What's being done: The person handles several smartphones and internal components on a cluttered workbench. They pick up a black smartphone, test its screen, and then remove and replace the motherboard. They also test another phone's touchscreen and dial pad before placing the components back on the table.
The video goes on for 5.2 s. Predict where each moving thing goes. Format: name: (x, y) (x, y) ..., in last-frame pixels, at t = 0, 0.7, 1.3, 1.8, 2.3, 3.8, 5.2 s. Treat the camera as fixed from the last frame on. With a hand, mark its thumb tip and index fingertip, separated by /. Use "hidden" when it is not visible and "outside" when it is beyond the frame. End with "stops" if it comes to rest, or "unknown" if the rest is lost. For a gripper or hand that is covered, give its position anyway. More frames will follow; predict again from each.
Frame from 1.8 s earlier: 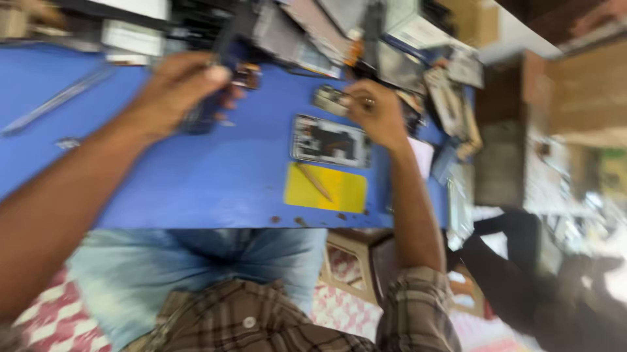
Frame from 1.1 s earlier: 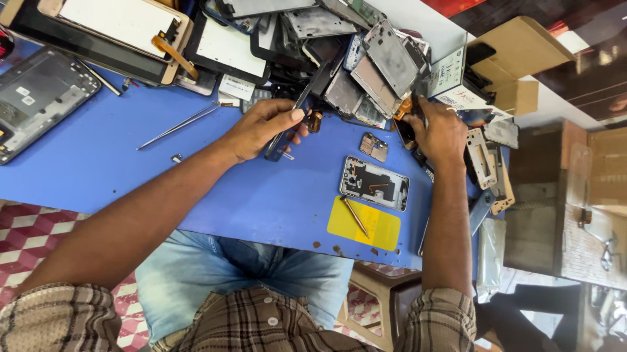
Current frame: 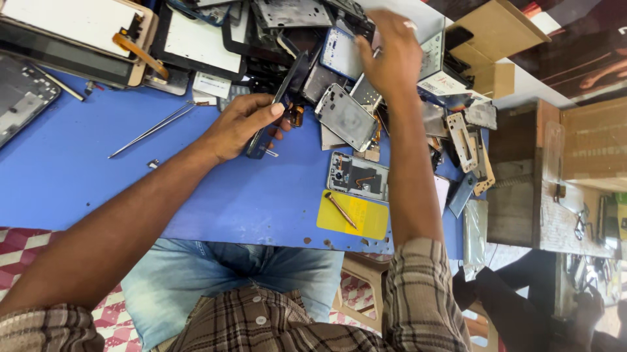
black realme smartphone: (277, 106) (282, 100) (275, 97) (302, 166) (292, 138) (232, 84) (232, 95)
reflective LCD panel with orange flex cable: (334, 140) (334, 140) (334, 140) (334, 140) (334, 140) (334, 140) (349, 107)
dark gray phone display panel: hidden (412, 38) (358, 13) hidden hidden hidden hidden
left hand: (281, 107)/(291, 115) (286, 101)/(293, 109) (278, 99)/(289, 109) (293, 165)/(310, 171) (284, 145)/(300, 148) (206, 59)/(265, 69) (216, 56)/(263, 73)
right hand: (358, 35)/(367, 8) (412, 56)/(411, 51) (339, 22)/outside (341, 141)/(361, 97) (365, 30)/outside (372, 76)/(377, 55) (377, 100)/(391, 99)

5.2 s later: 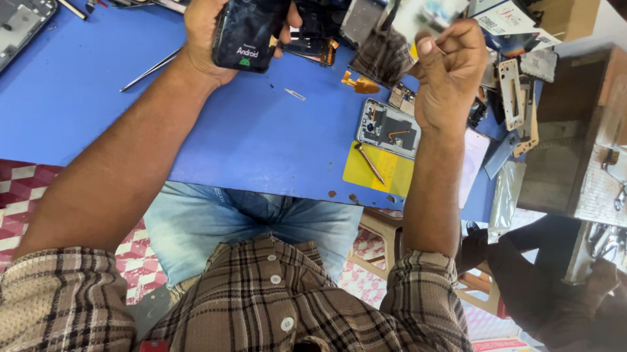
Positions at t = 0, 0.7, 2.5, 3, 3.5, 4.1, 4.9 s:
black realme smartphone: (253, 22) (257, 20) hidden hidden outside (294, 16) outside
reflective LCD panel with orange flex cable: (407, 37) (474, 62) hidden hidden outside stops
right hand: (425, 38)/(442, 38) (479, 56)/(450, 14) (309, 55)/(317, 18) (289, 48)/(299, 16) outside (295, 89)/(344, 10) (393, 40)/(318, 32)

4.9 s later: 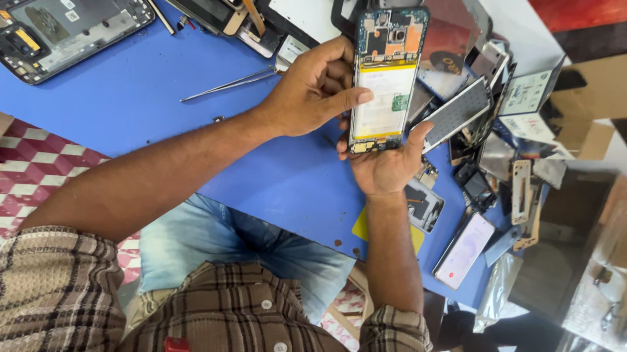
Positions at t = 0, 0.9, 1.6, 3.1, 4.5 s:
black realme smartphone: (386, 80) (354, 103) (359, 105) (379, 94) (378, 111)
left hand: (366, 94)/(362, 75) (345, 149)/(381, 80) (353, 156)/(384, 69) (364, 83)/(371, 67) (372, 133)/(384, 70)
right hand: (432, 126)/(366, 101) (363, 145)/(408, 106) (325, 145)/(364, 103) (433, 110)/(377, 89) (388, 131)/(351, 121)

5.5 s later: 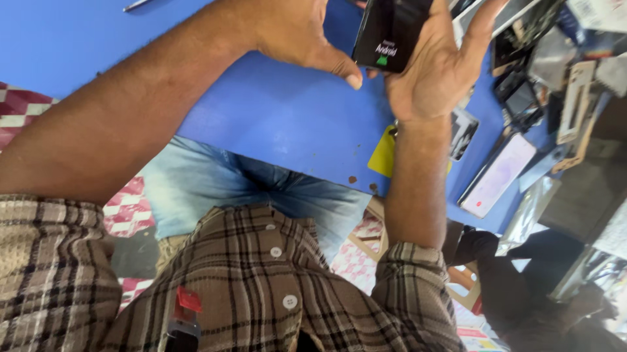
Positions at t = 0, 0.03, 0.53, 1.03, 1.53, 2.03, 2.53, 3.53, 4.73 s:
black realme smartphone: (394, 27) (391, 29) (387, 44) (383, 37) (379, 28) (388, 12) (395, 1) outside outside
right hand: (503, 10)/outside (499, 11)/outside (488, 30)/(412, 7) (484, 31)/(403, 1) (478, 22)/outside (479, 20)/outside (473, 21)/outside (456, 33)/outside (475, 46)/outside

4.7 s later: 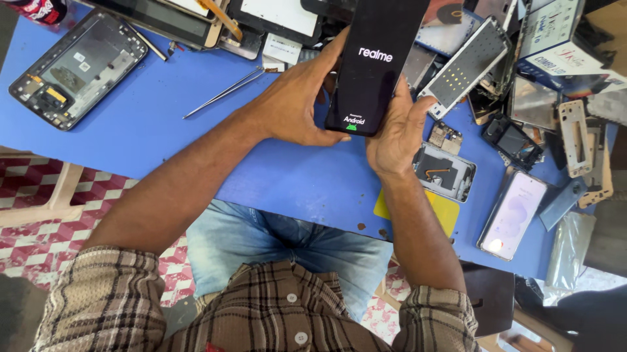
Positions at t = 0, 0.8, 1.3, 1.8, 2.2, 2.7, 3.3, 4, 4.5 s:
black realme smartphone: (372, 61) (375, 62) (375, 65) (376, 68) (376, 73) (345, 71) (344, 77) (340, 91) (337, 85)
left hand: (345, 138)/(352, 17) (345, 136)/(354, 10) (343, 135)/(350, 20) (345, 136)/(354, 22) (340, 134)/(352, 31) (331, 154)/(336, 40) (294, 66)/(354, 71) (299, 91)/(359, 83) (298, 79)/(353, 79)
right hand: (438, 102)/(378, 58) (431, 98)/(384, 55) (424, 99)/(386, 60) (360, 102)/(373, 68) (355, 108)/(371, 71) (355, 96)/(350, 76) (396, 124)/(394, 101) (496, 259)/(522, 256) (494, 255)/(522, 233)

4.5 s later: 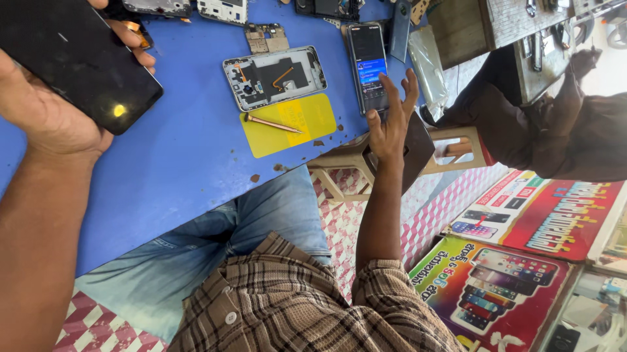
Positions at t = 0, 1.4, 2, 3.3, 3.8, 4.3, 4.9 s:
black realme smartphone: (73, 54) (77, 54) (85, 58) hidden hidden (100, 119) (112, 113)
left hand: outside/(97, 33) (5, 72)/(103, 40) (19, 80)/(103, 39) unknown
right hand: (372, 111)/(383, 77) (356, 88)/(371, 46) (391, 100)/(387, 91) (286, 245)/(263, 205) (281, 240)/(259, 207) (268, 229)/(248, 203) (267, 220)/(253, 190)

